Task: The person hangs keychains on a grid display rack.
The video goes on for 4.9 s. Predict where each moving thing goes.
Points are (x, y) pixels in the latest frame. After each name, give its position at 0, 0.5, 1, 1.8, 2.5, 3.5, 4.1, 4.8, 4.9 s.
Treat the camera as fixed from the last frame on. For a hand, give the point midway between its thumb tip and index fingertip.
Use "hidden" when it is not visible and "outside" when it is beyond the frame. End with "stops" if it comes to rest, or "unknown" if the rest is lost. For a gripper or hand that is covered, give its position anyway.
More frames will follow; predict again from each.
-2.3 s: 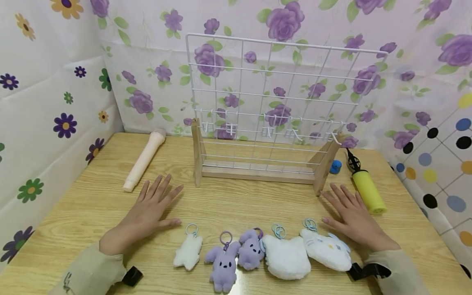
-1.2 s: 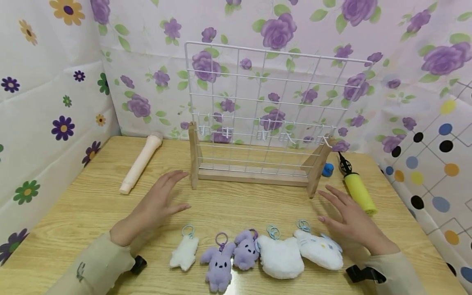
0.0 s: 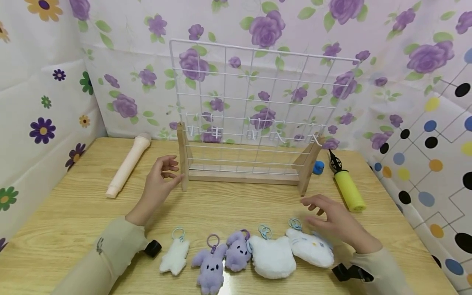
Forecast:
white plush cat head keychain with blue bow: (310, 247) (310, 247) (310, 247) (311, 249) (311, 249) (312, 250) (313, 247) (310, 224) (308, 216)
right hand: (298, 209) (294, 217) (292, 220) (293, 222) (295, 222) (305, 216) (315, 209) (317, 196) (316, 193)

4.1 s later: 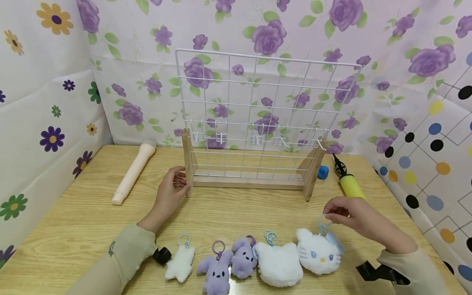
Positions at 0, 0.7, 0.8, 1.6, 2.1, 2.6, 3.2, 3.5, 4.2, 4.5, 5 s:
white plush cat head keychain with blue bow: (319, 252) (317, 229) (314, 220) (313, 193) (313, 179) (312, 177) (307, 174) stops
right hand: (320, 214) (322, 200) (321, 197) (325, 170) (325, 154) (323, 149) (320, 150) (319, 150) (331, 149) (332, 158) (323, 179)

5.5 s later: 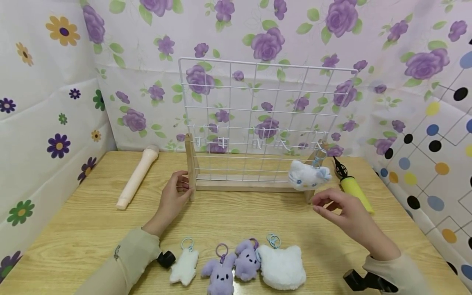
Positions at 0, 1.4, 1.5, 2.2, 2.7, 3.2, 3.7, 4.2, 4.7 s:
right hand: (309, 203) (274, 235) (273, 235) (272, 238) (269, 240) (271, 240) (274, 236) (282, 233) (288, 228)

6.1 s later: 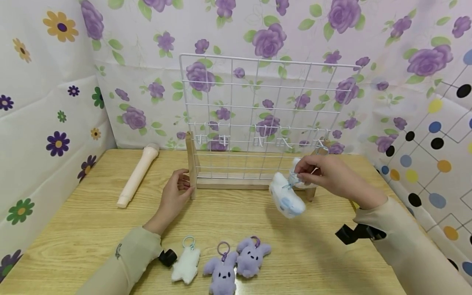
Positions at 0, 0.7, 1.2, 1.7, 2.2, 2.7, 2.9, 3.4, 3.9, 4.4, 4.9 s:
white plush cat head keychain with blue bow: (287, 197) (282, 178) (280, 174) stops
right hand: (293, 175) (289, 154) (289, 149) (285, 148) (285, 147) (290, 147) (292, 149) (291, 162) (287, 182) (273, 203) (263, 219)

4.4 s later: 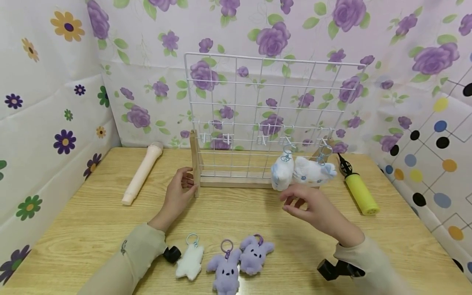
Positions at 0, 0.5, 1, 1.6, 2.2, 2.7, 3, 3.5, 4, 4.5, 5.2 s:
small purple plush bunny keychain: (254, 255) (254, 255) (254, 255) (255, 256) (254, 259) (254, 259) (254, 259) (255, 258) (265, 249) (266, 223) (257, 197)
right hand: (277, 201) (267, 217) (257, 227) (253, 237) (255, 239) (257, 239) (259, 239) (265, 232) (271, 223) (267, 203) (261, 173)

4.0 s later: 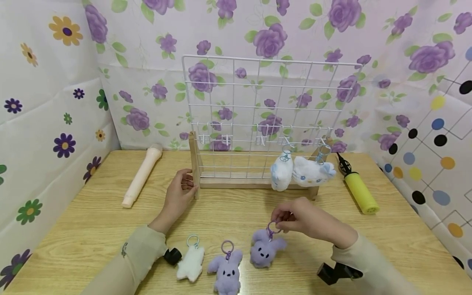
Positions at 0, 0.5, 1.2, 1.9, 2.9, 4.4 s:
small purple plush bunny keychain: (265, 249) (265, 223) (256, 197) (260, 169) stops
right hand: (270, 223) (266, 203) (260, 173) (262, 146) (261, 147) (270, 144)

